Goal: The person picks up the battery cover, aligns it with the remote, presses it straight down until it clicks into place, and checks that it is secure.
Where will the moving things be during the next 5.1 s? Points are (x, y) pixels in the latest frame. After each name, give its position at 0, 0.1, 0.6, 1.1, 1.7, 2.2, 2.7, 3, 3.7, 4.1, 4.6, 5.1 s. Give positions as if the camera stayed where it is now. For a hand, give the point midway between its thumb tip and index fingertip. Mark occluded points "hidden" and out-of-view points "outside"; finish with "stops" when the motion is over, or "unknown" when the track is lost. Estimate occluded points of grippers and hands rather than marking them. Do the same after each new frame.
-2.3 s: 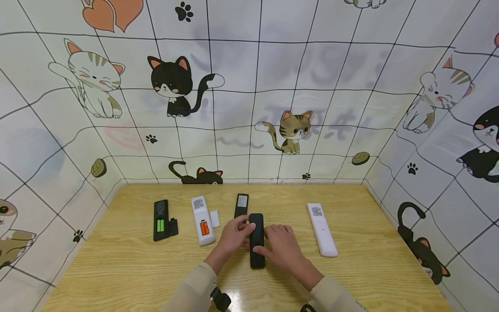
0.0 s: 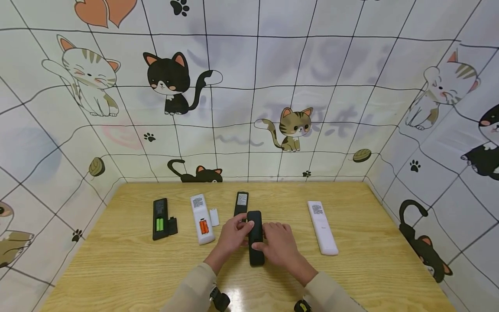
plain black rounded remote: (256, 237) (256, 237) (254, 239) (258, 236) (276, 236) (294, 230) (303, 226) (305, 225) (303, 226) (302, 228) (294, 236) (294, 236)
left hand: (256, 219) (256, 218) (255, 218) (258, 214) (270, 216) (283, 216) (292, 215) (294, 214) (292, 217) (291, 218) (290, 213) (264, 205)
right hand: (260, 242) (260, 242) (260, 240) (268, 226) (288, 225) (313, 220) (324, 220) (324, 221) (321, 224) (317, 224) (312, 224) (289, 222)

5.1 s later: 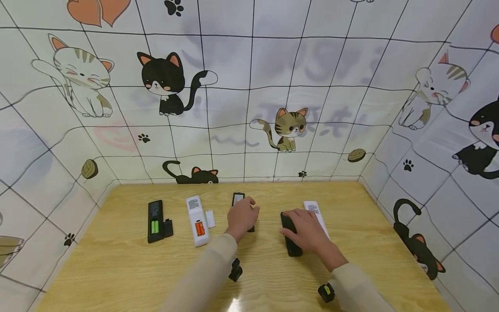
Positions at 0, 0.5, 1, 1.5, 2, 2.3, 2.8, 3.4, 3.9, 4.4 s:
black remote with white label: (238, 198) (238, 198) (238, 198) (233, 211) (235, 208) (235, 207) (236, 209) (241, 207) (242, 215) (243, 222)
black battery cover: (252, 228) (252, 228) (252, 228) (252, 228) (250, 222) (250, 222) (252, 221) (259, 223) (263, 229) (263, 237)
left hand: (260, 205) (241, 207) (238, 209) (239, 208) (240, 212) (240, 211) (241, 210) (243, 202) (246, 207) (247, 214)
right hand: (285, 222) (268, 225) (259, 222) (255, 220) (252, 220) (252, 220) (255, 221) (261, 220) (264, 224) (266, 232)

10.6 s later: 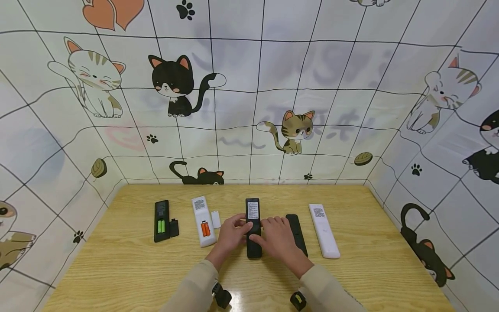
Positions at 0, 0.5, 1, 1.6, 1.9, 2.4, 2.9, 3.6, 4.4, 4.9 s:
black remote with white label: (253, 228) (253, 227) (253, 228) (253, 227) (252, 227) (254, 227) (255, 227) (255, 230) (262, 231) (272, 230)
left hand: (255, 220) (255, 220) (254, 219) (254, 219) (254, 219) (254, 219) (253, 219) (254, 219) (257, 218) (267, 218)
right hand: (260, 234) (259, 233) (259, 233) (258, 232) (258, 233) (258, 233) (258, 231) (259, 232) (265, 231) (279, 230)

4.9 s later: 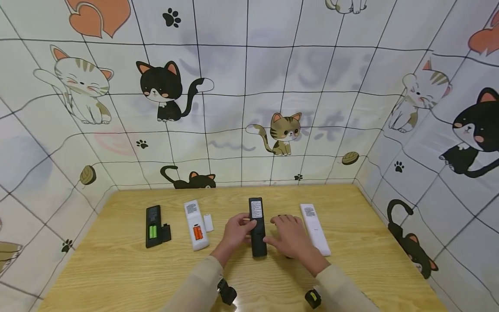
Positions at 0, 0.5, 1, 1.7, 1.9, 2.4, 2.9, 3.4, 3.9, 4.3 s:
black remote with white label: (257, 226) (269, 228) (271, 229) (269, 231) (269, 231) (260, 227) stops
left hand: (258, 219) (269, 222) (270, 223) (269, 225) (268, 225) (264, 225) (251, 219) (220, 210) (198, 213) (191, 216)
right hand: (270, 230) (286, 228) (288, 228) (288, 229) (288, 229) (286, 230) (274, 230) (249, 234) (228, 235) (219, 228)

